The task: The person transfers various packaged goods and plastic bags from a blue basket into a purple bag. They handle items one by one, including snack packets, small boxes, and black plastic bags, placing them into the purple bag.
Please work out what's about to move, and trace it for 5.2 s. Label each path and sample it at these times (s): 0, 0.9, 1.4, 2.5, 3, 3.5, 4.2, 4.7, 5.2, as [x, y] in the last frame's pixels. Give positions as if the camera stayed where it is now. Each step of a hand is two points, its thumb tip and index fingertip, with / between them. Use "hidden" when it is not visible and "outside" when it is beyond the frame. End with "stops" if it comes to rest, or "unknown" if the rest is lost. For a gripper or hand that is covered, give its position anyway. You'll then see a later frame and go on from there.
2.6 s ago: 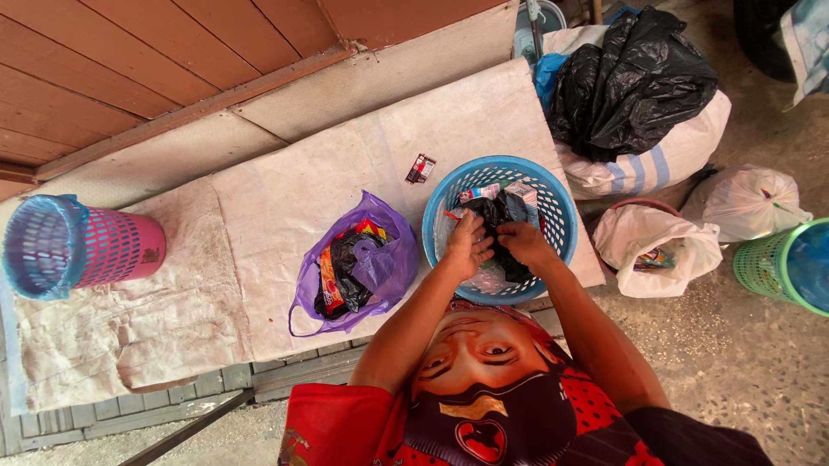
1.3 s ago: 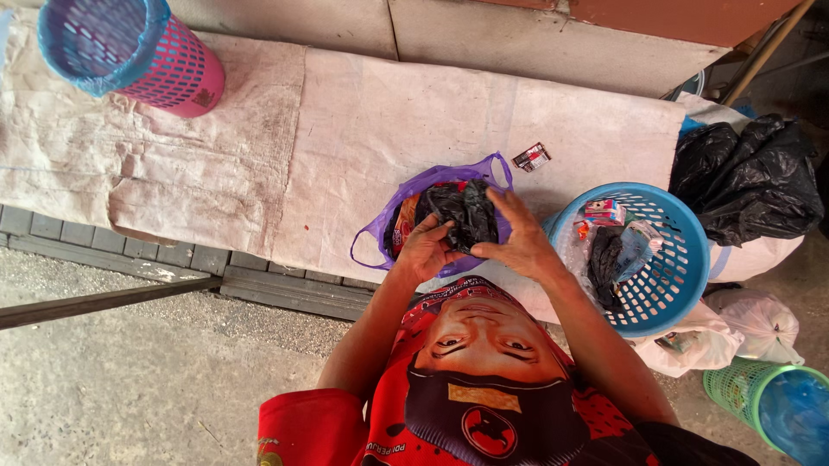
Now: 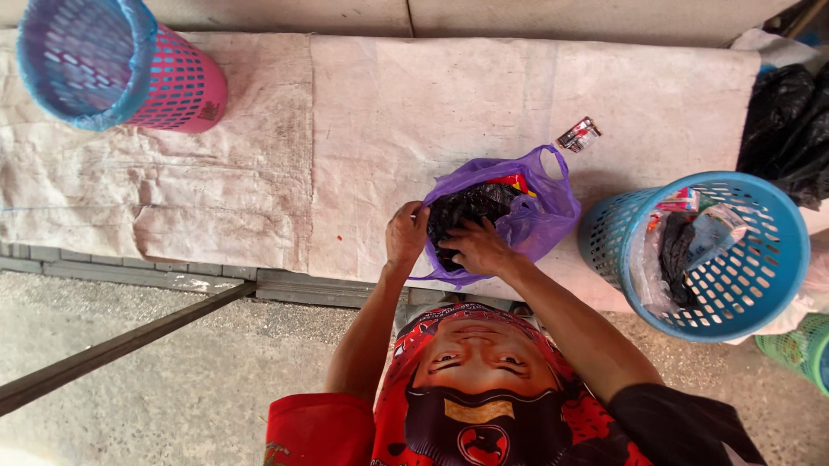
purple plastic bag: [499, 217] [490, 221] [478, 228] [478, 228] [478, 228] [478, 228] [478, 228] [483, 215] [482, 219]
light blue and white carton: [716, 230] [716, 230] [716, 230] [685, 228] [722, 244] [596, 227] [490, 207] [491, 189] [507, 211]
left hand: [425, 208]/[422, 204] [470, 233]/[483, 209] [517, 209]/[519, 189] [680, 216]/[670, 217] [717, 240]/[710, 223] [585, 246]/[594, 203] [481, 204]/[476, 189] [484, 213]/[472, 188] [488, 234]/[492, 215]
right hand: [461, 259]/[445, 244] [551, 258]/[541, 252] [692, 270]/[690, 259] [698, 253]/[697, 236] [739, 268]/[733, 247] [625, 253]/[614, 220] [523, 225]/[519, 205] [534, 236]/[524, 208] [552, 244]/[544, 235]

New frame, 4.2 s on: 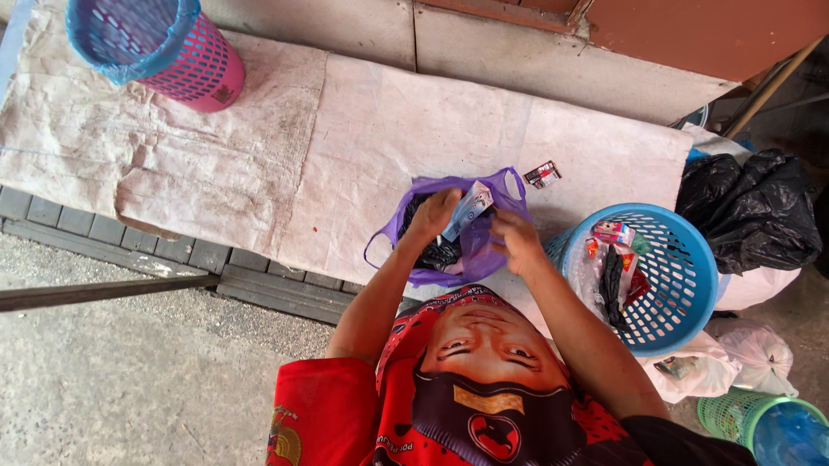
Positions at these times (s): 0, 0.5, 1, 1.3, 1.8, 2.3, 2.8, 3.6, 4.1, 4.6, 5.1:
purple plastic bag: [460, 230] [462, 224] [461, 226] [461, 231] [446, 228] [446, 228] [446, 228] [446, 228] [454, 228] [465, 226] [475, 221]
light blue and white carton: [468, 210] [471, 195] [483, 218] [487, 231] [487, 220] stops
narrow crumpled black plastic bag: [610, 282] [610, 282] [610, 282] [610, 282] [610, 282] [610, 282] [607, 283] [587, 256] [451, 210] [438, 223] [448, 225]
left hand: [459, 200]/[458, 190] [462, 212]/[454, 189] [462, 233]/[468, 217] [461, 247]/[475, 239] [518, 210]/[518, 199] [634, 257]/[616, 267] [611, 254]/[598, 268] [581, 247]/[577, 227] [438, 208]/[437, 192] [453, 232]/[456, 211] [469, 242]/[470, 220]
right hand: [493, 226]/[493, 211] [503, 243]/[497, 217] [516, 245]/[511, 236] [515, 247]/[512, 241] [579, 255]/[576, 246] [653, 280]/[642, 279] [630, 269]/[616, 276] [610, 253]/[611, 241] [500, 230]/[502, 213] [496, 242]/[490, 216] [520, 254]/[513, 249]

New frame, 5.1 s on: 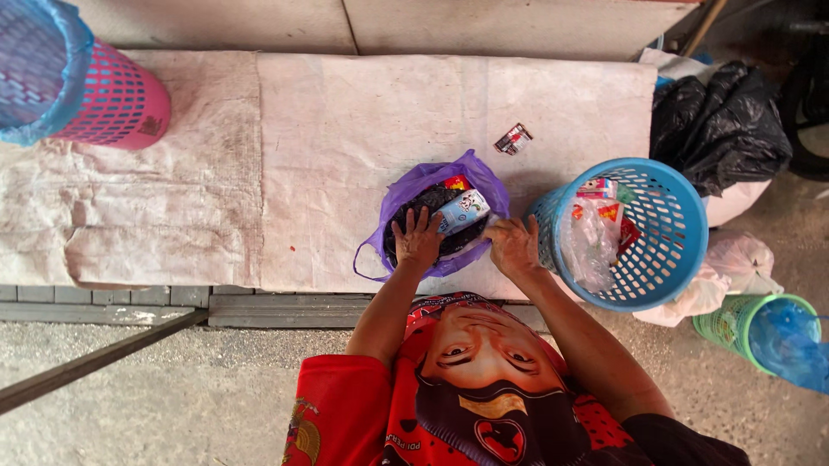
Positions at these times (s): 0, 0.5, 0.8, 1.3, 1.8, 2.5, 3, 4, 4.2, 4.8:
narrow crumpled black plastic bag: [417, 220] [411, 219] [394, 215] [394, 215] [394, 215] [394, 215] [394, 215] hidden hidden hidden
clear plastic bag with orange label: [588, 243] [588, 243] [588, 243] [569, 248] [592, 247] [573, 238] [561, 253] [434, 222] [435, 215] [438, 208]
left hand: [442, 238]/[438, 214] [457, 227]/[452, 207] [511, 211]/[505, 194] [590, 229]/[581, 230] [588, 228]/[562, 209] [555, 224]/[550, 203] [545, 237]/[540, 212] [404, 213]/[397, 186] [432, 232]/[420, 199] [438, 230]/[439, 199]
right hand: [496, 242]/[487, 238] [531, 242]/[522, 232] [607, 232]/[602, 224] [563, 260]/[575, 242] [616, 265]/[618, 243] [627, 245]/[619, 235] [587, 241]/[602, 208] [475, 211]/[467, 186] [480, 218]/[468, 188] [505, 235]/[497, 236]

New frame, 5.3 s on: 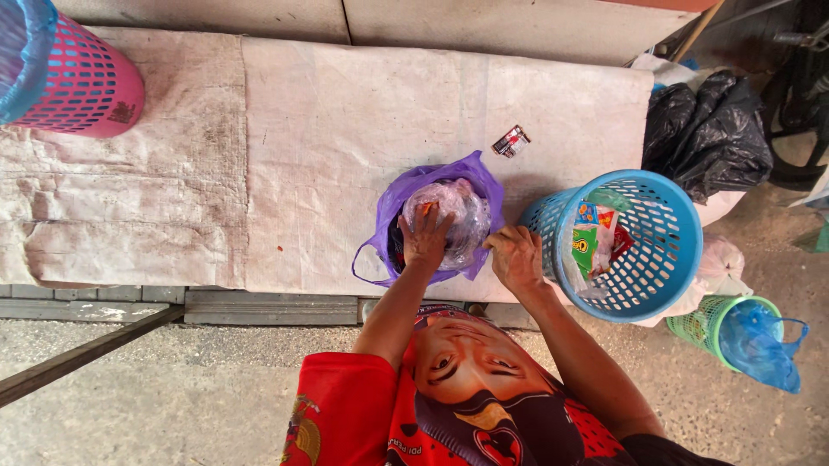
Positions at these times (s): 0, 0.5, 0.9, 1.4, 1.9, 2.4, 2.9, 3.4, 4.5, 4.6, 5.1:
small blue and pink box: [586, 215] [586, 215] [586, 215] [586, 215] [577, 230] [586, 229] [572, 221] [447, 227] [409, 192] stops
left hand: [438, 237]/[452, 214] [443, 237]/[451, 206] [462, 239]/[453, 216] [545, 234]/[541, 224] [575, 212]/[560, 220] [580, 211]/[559, 215] [549, 240]/[540, 218] [412, 247]/[419, 228] [377, 205]/[375, 206] [382, 208]/[379, 207] [367, 209]/[366, 208]
right hand: [496, 245]/[488, 246] [508, 249]/[500, 248] [535, 254]/[527, 244] [622, 248]/[612, 247] [608, 231]/[590, 232] [625, 228]/[599, 227] [632, 232]/[603, 219] [486, 217]/[470, 214] [422, 251]/[410, 218] [417, 241]/[410, 220] [510, 166]/[511, 160]

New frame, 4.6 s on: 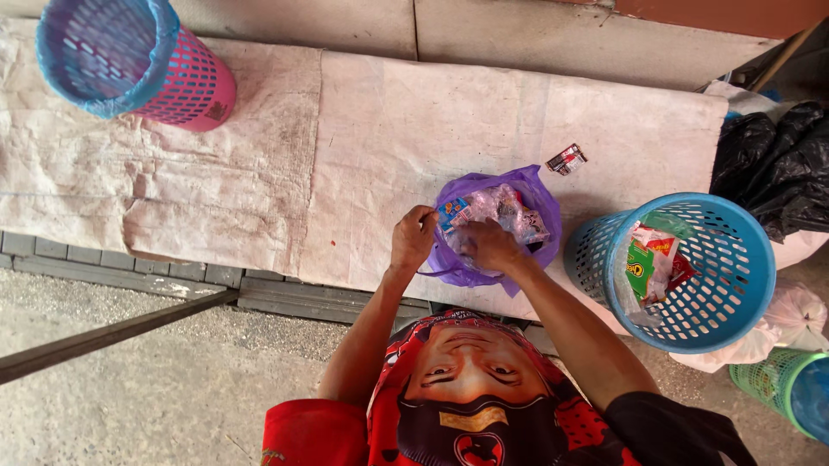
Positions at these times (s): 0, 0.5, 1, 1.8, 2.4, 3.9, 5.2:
purple plastic bag: [496, 228] [492, 228] [514, 232] [496, 229] [496, 229] [496, 229] [492, 249]
green Cheetos packet: [637, 269] [637, 269] [637, 269] [637, 269] [621, 286] [687, 283] [509, 228]
left hand: [435, 213]/[432, 212] [422, 213]/[421, 212] [447, 209]/[441, 194] [544, 313]/[547, 290] [637, 277]/[632, 272] [668, 284]/[654, 246] [502, 238]/[480, 208]
right hand: [464, 250]/[458, 228] [563, 183]/[564, 178] [610, 221]/[619, 204] [640, 233]/[649, 218] [671, 276]/[664, 275] [715, 310]/[715, 301] [560, 252]/[569, 228]

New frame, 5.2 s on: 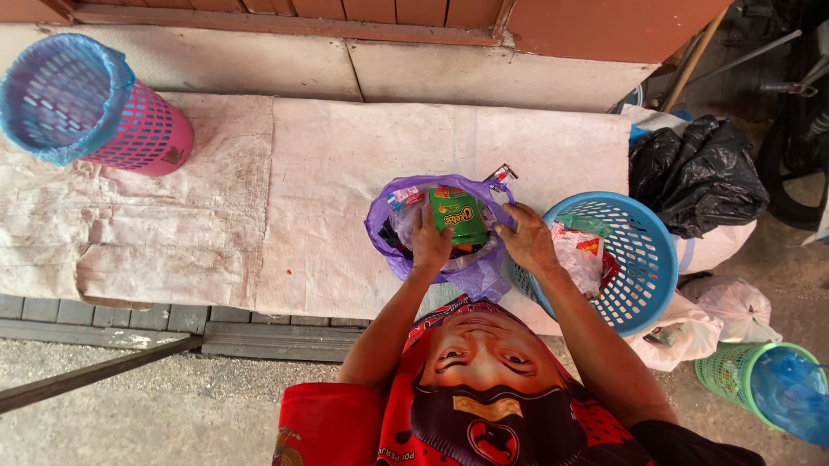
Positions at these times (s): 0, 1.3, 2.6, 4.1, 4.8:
purple plastic bag: [440, 233] [427, 221] stops
crumpled translucent plastic bag: [576, 263] [585, 272] [568, 266] [430, 205] [444, 197]
left hand: [451, 225]/[428, 199] [564, 246]/[561, 251] [553, 255]/[544, 255] [424, 223]/[403, 216] [461, 236]/[457, 215]
right hand: [500, 228]/[505, 206] [616, 244]/[602, 248] [583, 260]/[581, 259] [501, 231]/[498, 222] [553, 241]/[551, 234]

